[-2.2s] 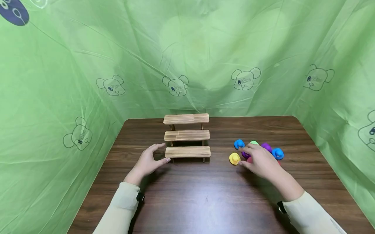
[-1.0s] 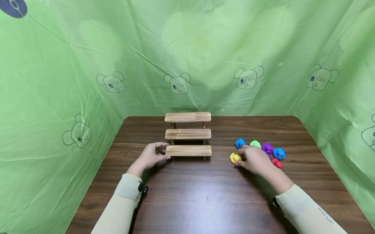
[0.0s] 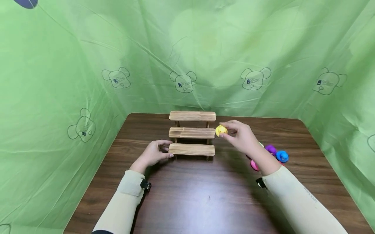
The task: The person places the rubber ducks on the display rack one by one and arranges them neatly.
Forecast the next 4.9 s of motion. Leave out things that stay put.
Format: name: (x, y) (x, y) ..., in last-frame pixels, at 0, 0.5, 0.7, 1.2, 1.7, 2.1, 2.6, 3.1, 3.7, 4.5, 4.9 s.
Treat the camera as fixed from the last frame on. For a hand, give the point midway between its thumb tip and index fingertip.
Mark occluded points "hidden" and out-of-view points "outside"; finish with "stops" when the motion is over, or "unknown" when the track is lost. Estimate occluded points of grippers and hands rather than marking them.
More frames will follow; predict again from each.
yellow rubber duck: (221, 131) (195, 117) (186, 116) (178, 113) stops
right hand: (219, 130) (192, 117) (183, 114) (174, 110) (175, 111) (175, 112) (180, 112) (195, 117) (218, 123) (248, 139) (255, 152)

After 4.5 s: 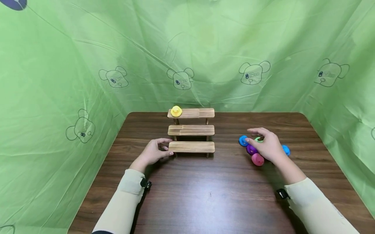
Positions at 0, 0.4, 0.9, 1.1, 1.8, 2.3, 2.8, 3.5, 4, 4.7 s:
pink rubber duck: (258, 159) (258, 159) (257, 160) (257, 159) (257, 160) (257, 161) (257, 159) (249, 147) (234, 133) (215, 121)
right hand: (247, 135) (255, 148) (259, 156) (259, 158) (259, 160) (259, 161) (258, 160) (249, 147) (234, 133) (213, 121)

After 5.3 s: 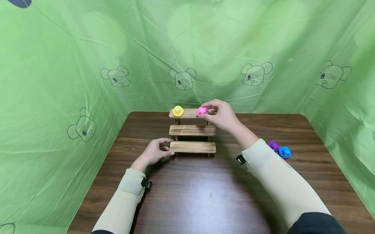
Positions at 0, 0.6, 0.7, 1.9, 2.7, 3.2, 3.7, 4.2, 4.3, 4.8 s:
pink rubber duck: (203, 112) (191, 110) stops
right hand: (200, 112) (188, 108) (188, 108) (189, 109) (189, 109) (193, 108) (200, 111) (210, 116) (213, 117) (226, 123)

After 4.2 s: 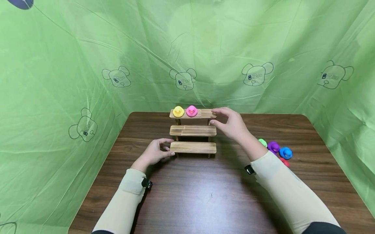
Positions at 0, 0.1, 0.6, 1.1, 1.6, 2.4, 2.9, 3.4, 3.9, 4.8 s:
right hand: (210, 116) (213, 117) (226, 123) (244, 129) (259, 133) (281, 141) (280, 145) (283, 149) (286, 154) (286, 154)

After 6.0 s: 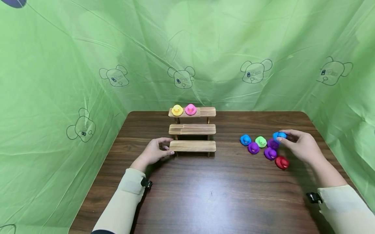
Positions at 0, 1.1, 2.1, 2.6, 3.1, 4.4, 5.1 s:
blue rubber duck: (279, 136) (247, 122) (223, 110) (215, 108) (208, 109) stops
right hand: (280, 136) (246, 122) (222, 109) (213, 106) (206, 106) stops

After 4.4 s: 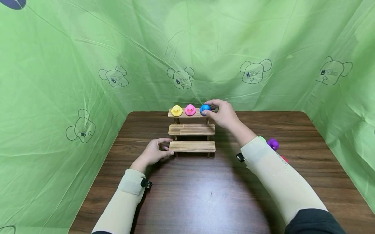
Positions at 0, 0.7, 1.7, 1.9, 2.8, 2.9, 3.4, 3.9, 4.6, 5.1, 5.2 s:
right hand: (203, 108) (203, 108) (220, 109) (224, 109) (250, 117) (254, 118) (268, 123) (277, 131) (275, 142) stops

